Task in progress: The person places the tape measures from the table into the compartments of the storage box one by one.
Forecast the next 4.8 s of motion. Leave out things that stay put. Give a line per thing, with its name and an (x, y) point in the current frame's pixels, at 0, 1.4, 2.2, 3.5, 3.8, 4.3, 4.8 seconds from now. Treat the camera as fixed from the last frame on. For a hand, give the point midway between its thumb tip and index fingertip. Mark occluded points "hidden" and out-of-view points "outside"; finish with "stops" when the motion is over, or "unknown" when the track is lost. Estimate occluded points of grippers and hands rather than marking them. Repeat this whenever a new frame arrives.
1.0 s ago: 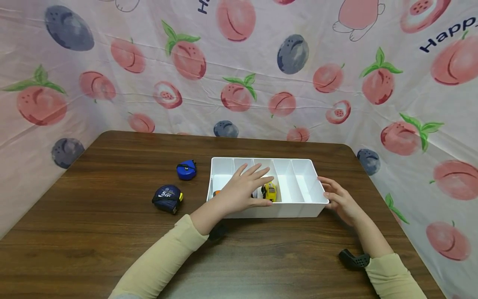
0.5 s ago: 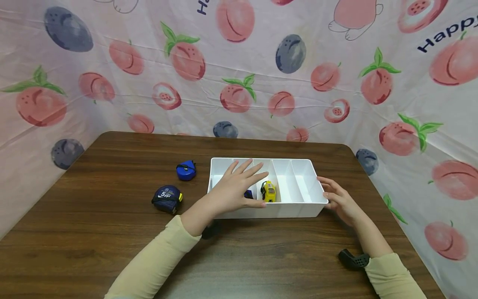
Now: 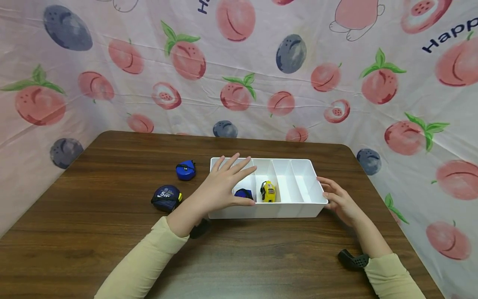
left hand: (247, 185) (209, 182) (188, 187) (165, 186) (161, 187) (155, 189) (153, 191)

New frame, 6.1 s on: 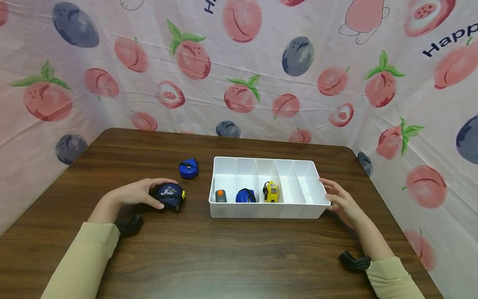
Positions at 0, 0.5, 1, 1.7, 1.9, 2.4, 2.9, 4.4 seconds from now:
dark navy 5m tape measure: (170, 197) (170, 196) (171, 190) (172, 180) (174, 178) (178, 173) (185, 169) (226, 159)
left hand: (164, 194) (164, 193) (166, 187) (166, 178) (168, 177) (172, 173) (179, 169) (220, 159)

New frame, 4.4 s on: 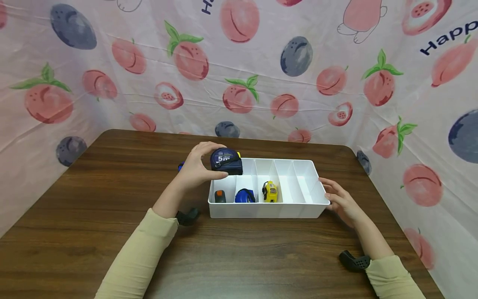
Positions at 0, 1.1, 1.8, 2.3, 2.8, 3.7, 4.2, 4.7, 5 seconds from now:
dark navy 5m tape measure: (226, 161) (261, 167) (280, 173) (287, 177) (288, 182) (291, 188) (290, 191) stops
left hand: (219, 162) (254, 166) (271, 171) (278, 175) (280, 182) (283, 186) (286, 192) (288, 190) (289, 190)

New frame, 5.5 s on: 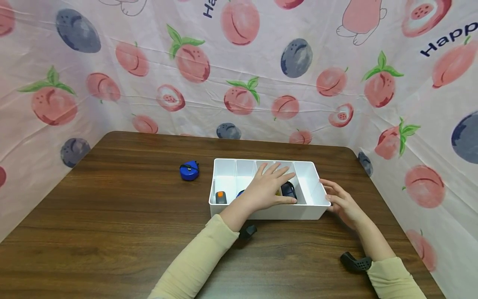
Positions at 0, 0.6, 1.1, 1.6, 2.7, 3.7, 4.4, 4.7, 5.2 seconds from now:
left hand: (287, 187) (280, 184) (269, 182) (256, 178) (224, 171) (204, 164) unknown

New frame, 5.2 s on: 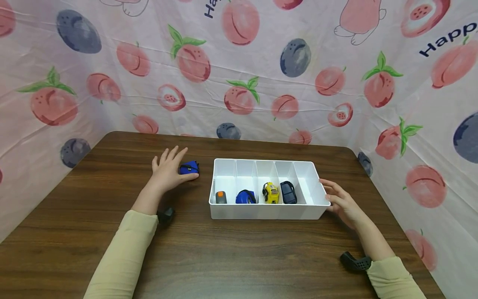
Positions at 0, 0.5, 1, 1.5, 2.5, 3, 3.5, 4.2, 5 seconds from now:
small blue tape measure with black strap: (189, 169) (189, 169) (189, 169) (189, 169) (189, 169) (190, 169) (190, 169) (188, 166) (186, 156)

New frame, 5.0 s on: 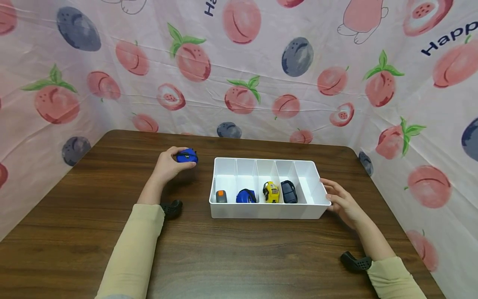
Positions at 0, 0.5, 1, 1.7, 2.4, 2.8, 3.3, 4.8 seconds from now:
small blue tape measure with black strap: (187, 157) (190, 154) (193, 151) (199, 150) (211, 151) (218, 153) (230, 158) (272, 166)
left hand: (184, 156) (188, 152) (191, 150) (198, 150) (209, 151) (216, 153) (228, 157) (270, 167)

